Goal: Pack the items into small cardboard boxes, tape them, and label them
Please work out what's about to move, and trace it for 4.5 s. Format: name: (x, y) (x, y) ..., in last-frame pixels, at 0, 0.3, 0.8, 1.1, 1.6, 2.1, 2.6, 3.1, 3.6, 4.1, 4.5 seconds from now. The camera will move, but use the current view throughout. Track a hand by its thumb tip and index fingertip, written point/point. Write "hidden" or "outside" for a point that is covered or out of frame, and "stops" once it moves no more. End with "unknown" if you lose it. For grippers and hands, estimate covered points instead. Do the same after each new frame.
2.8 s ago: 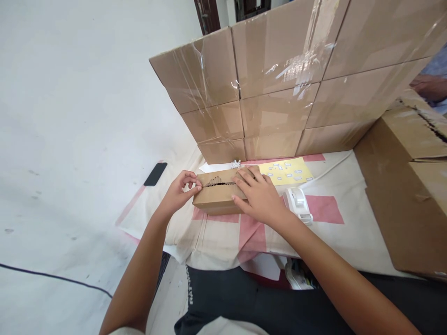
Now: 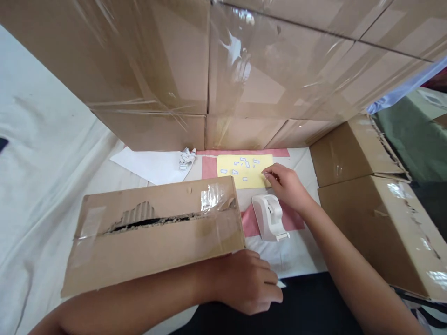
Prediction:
small blue-bordered white label: (266, 173) (266, 226) (268, 240) (278, 232) (284, 197) (274, 175) (273, 176) (270, 223) (265, 241) (266, 243) (266, 246)
left hand: (271, 297)/(272, 297) (274, 265)/(271, 259) unknown
right hand: (268, 174)/(262, 177) (269, 223)/(265, 213) (271, 239)/(264, 224) (279, 233)/(274, 220) (284, 197)/(284, 188) (275, 177)/(275, 173) (272, 175)/(275, 173) (272, 222)/(276, 223) (269, 240)/(268, 242) (269, 241)/(271, 248) (271, 244)/(270, 253)

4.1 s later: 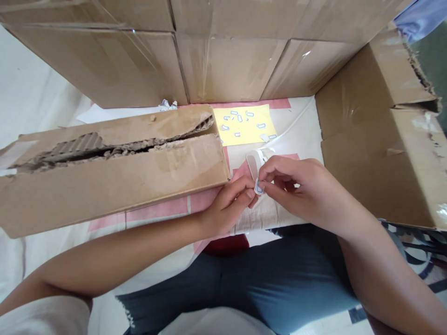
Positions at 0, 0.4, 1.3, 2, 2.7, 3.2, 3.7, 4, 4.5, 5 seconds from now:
small blue-bordered white label: (259, 187) (259, 190) (261, 192) (262, 187) (263, 192) (264, 196) (263, 192) (262, 187) (261, 184) (266, 173)
left hand: (255, 189)/(253, 201) (257, 190)/(254, 203) (263, 194)/(254, 209) (260, 193)/(261, 201) (261, 192)/(259, 192) (257, 197)/(259, 199) (257, 195)/(260, 198) (256, 193)/(260, 197) (257, 193)/(260, 198) (258, 197)/(261, 201)
right hand: (261, 184)/(263, 189) (264, 186)/(262, 194) (268, 197)/(261, 198) (269, 186)/(267, 193) (266, 191)/(272, 203) (269, 192)/(273, 206) (265, 191)/(267, 199) (265, 187)/(265, 193) (265, 183)/(265, 188) (269, 171)/(274, 176)

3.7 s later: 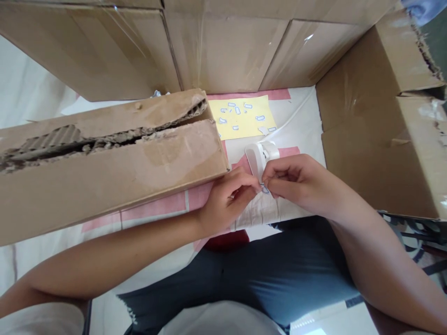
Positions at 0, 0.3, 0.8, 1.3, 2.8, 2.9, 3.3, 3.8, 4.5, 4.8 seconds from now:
small taped cardboard box with torn seam: (110, 163) (110, 163) (110, 163) (110, 163) (110, 163) (110, 163) (110, 163) (163, 159) (173, 178) (173, 180)
small blue-bordered white label: (264, 187) (263, 182) (261, 179) (267, 167) (346, 96) (315, 97) (378, 98) (280, 155) (239, 178) (235, 184)
left hand: (257, 190)/(261, 194) (257, 189)/(261, 192) (258, 188)/(261, 194) (259, 192)/(263, 196) (307, 117)/(324, 97) (283, 122)/(277, 108) (268, 115)/(262, 100) (90, 137)/(64, 103) (118, 182)/(110, 125) (118, 178)/(115, 124)
right hand: (266, 186)/(269, 195) (266, 182)/(266, 189) (265, 178)/(266, 183) (270, 166)/(276, 171) (338, 92)/(358, 103) (349, 94)/(369, 105) (367, 96)/(380, 108) (272, 158)/(288, 157) (233, 183)/(246, 186) (227, 184)/(244, 188)

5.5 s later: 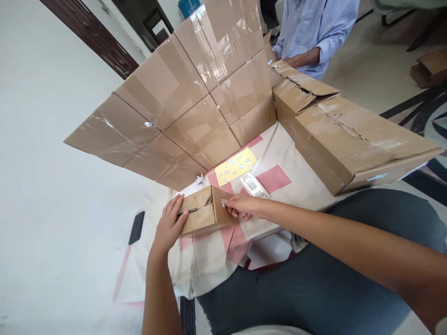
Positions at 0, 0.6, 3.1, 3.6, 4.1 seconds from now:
small taped cardboard box with torn seam: (205, 211) (194, 218) hidden hidden hidden
small cardboard box containing a printed packet: (356, 144) (356, 144) (403, 194) (396, 184) hidden
left hand: (185, 210)/(184, 195) (160, 227)/(169, 220) (176, 227)/(188, 218) (186, 224)/(192, 218) (193, 222)/(197, 218)
right hand: (218, 201)/(232, 211) (223, 235)/(213, 184) (401, 254)/outside (391, 239)/outside unknown

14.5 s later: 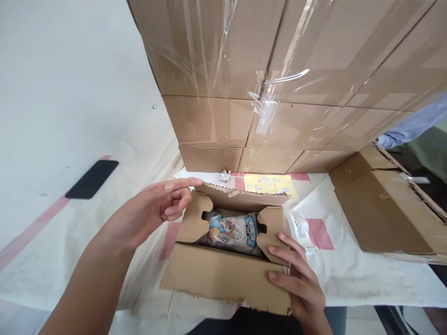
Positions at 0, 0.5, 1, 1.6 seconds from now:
left hand: (175, 184)/(194, 178) (183, 181)/(180, 185) (201, 193)/(197, 198) (197, 188)/(195, 202)

